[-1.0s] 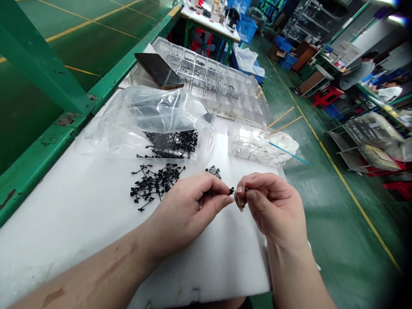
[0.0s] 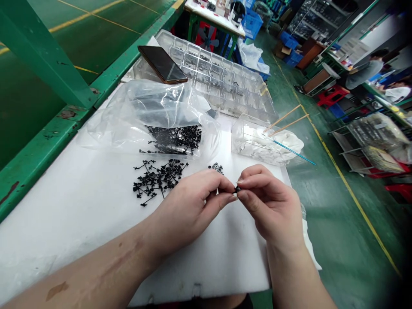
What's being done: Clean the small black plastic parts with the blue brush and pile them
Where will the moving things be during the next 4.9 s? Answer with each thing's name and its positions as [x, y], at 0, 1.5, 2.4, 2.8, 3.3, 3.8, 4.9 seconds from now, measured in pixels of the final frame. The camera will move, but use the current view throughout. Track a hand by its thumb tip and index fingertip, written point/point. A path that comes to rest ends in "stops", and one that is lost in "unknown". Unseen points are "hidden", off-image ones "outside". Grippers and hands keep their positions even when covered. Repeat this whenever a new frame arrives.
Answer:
blue brush: [294, 152] [294, 152] [300, 149] [302, 147] [297, 160] [280, 172] [282, 173]
black plastic rod part: [236, 190] [224, 187] [225, 192] [226, 192] [222, 182] [225, 175] [226, 174]
left hand: [231, 193]/[232, 201] [223, 184]/[215, 195] [230, 186]/[218, 199] [231, 187]/[218, 200] [220, 181]/[218, 190] [221, 179]/[220, 187] [220, 178]/[221, 187]
right hand: [235, 193]/[238, 185] [296, 173]/[295, 167] [332, 151]/[316, 161] [336, 151]/[321, 160] [343, 161]/[333, 163] [326, 169]/[322, 174] [328, 168]/[323, 175]

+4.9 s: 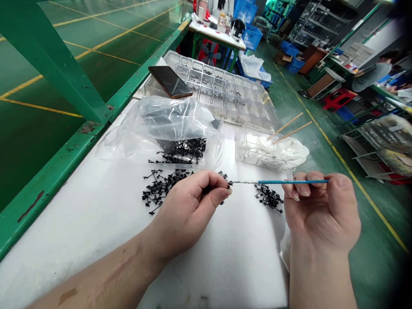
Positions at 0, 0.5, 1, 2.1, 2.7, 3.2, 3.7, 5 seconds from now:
blue brush: [286, 182] [305, 157] [299, 160] stops
black plastic rod part: [230, 184] [225, 187] [223, 182] [228, 183] [240, 196] [239, 197] [237, 202] [235, 197]
left hand: [225, 187]/[225, 196] [224, 186]/[221, 194] [225, 181]/[218, 188] [225, 185]/[225, 191] [234, 202]/[236, 207] [232, 200]/[238, 207] [232, 200]/[232, 199] [237, 201]/[237, 193]
right hand: [333, 177]/[328, 185] [338, 165]/[334, 175] [338, 164]/[340, 170] [232, 195]/[231, 199] [241, 204]/[247, 196] [238, 203]/[240, 195] [241, 207]/[252, 208] [317, 175]/[326, 175]

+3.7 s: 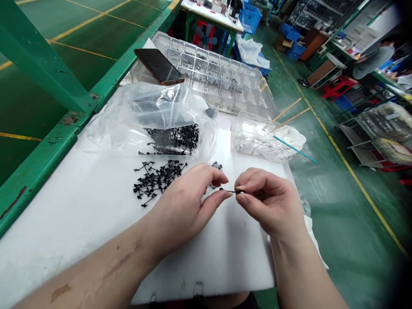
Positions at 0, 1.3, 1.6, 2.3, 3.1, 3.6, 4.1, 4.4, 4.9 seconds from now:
blue brush: [295, 149] [295, 149] [295, 149] [295, 149] [295, 149] [295, 149] [295, 149] [294, 146] [303, 145]
black plastic rod part: [230, 191] [228, 186] [232, 190] [229, 192] [224, 194] [230, 191] [226, 180] [223, 180] [205, 154]
left hand: [225, 189]/[226, 188] [230, 190]/[230, 183] [228, 191]/[235, 184] [223, 190]/[225, 182] [221, 190]/[228, 176] [228, 194]/[230, 179] [226, 181]/[220, 172] [225, 181]/[217, 172] [205, 156]/[193, 150]
right hand: [234, 196]/[245, 196] [313, 162]/[322, 162] [295, 161]/[298, 158] [239, 203]/[241, 190] [231, 196]/[224, 194] [232, 192]/[230, 189] [333, 163]/[339, 167] [311, 154]/[309, 161] [336, 153]/[330, 154]

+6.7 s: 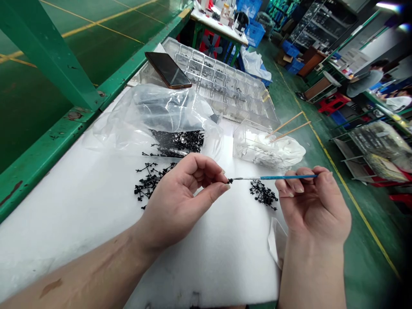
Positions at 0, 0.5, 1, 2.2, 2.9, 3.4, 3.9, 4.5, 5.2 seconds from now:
blue brush: [281, 178] [304, 159] [297, 161] [297, 161] [297, 161] [297, 161] [297, 161] [297, 161] [304, 156]
black plastic rod part: [230, 181] [226, 180] [223, 172] [237, 195] [237, 198] [234, 196] [233, 196] [225, 182] [227, 189]
left hand: [230, 182]/[222, 177] [227, 181]/[217, 175] [225, 172]/[214, 167] [234, 195]/[233, 192] [231, 197]/[236, 196] [229, 194]/[231, 193] [233, 197]/[231, 198] [224, 183]/[221, 195] [227, 186]/[224, 196]
right hand: [321, 174]/[317, 171] [329, 169]/[327, 174] [317, 170]/[323, 169] [247, 202]/[250, 196] [233, 204]/[238, 193] [237, 206]/[243, 205] [237, 204]/[243, 199] [298, 171]/[294, 175] [330, 165]/[327, 173]

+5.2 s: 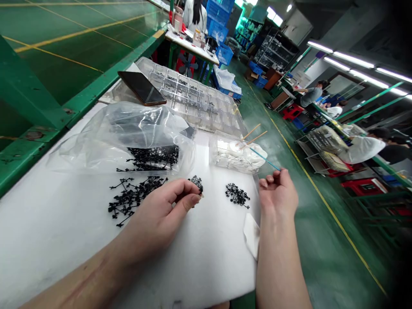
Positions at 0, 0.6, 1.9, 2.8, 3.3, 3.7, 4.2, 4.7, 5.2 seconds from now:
blue brush: [266, 160] [246, 176] [266, 163] [263, 165] stops
black plastic rod part: [200, 195] [194, 182] [195, 187] [196, 182] stops
tiny black plastic cap: hidden hidden hidden hidden hidden [205, 192] [211, 208] [210, 208] [214, 203]
left hand: [199, 192]/[198, 202] [190, 185]/[191, 193] [193, 188]/[191, 193] [194, 185]/[196, 190] [195, 188]/[196, 193] stops
right hand: [282, 165]/[282, 172] [277, 174]/[273, 175] [287, 167]/[284, 174] [205, 188]/[201, 188] [208, 192]/[205, 192] [206, 191]/[208, 190] [210, 210]/[220, 208] [208, 210]/[219, 208] [208, 258]/[196, 276]

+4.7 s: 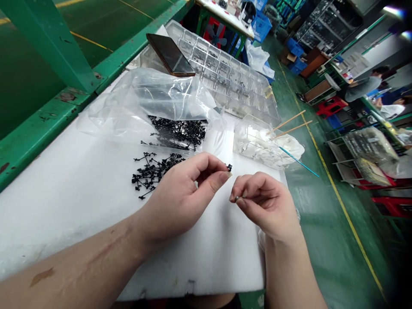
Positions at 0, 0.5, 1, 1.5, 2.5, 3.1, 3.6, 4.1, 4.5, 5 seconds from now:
black plastic rod part: [229, 168] [229, 167] [236, 184] [238, 190] [238, 188] hidden hidden hidden hidden hidden
tiny black plastic cap: [237, 198] [245, 194] [254, 189] [242, 190] [251, 188] hidden hidden hidden hidden hidden
white tissue: [306, 249] [306, 249] [306, 249] [306, 249] [306, 249] [306, 249] [296, 252] [294, 266] [288, 271] [284, 255]
left hand: [228, 172]/[226, 180] [229, 173]/[227, 178] [231, 187]/[231, 197] [232, 192]/[231, 202] [228, 188]/[231, 188] [228, 184]/[228, 188] [231, 190]/[225, 192] [194, 187]/[187, 185] [163, 187]/[162, 173] [141, 184]/[149, 184]
right hand: [234, 200]/[249, 200] [227, 248]/[216, 265] [255, 192]/[252, 185] [239, 193]/[242, 186] [247, 190]/[251, 189] [282, 171]/[275, 174] [262, 239]/[272, 221] [270, 244]/[260, 245] [266, 229]/[260, 239] [271, 231]/[265, 221]

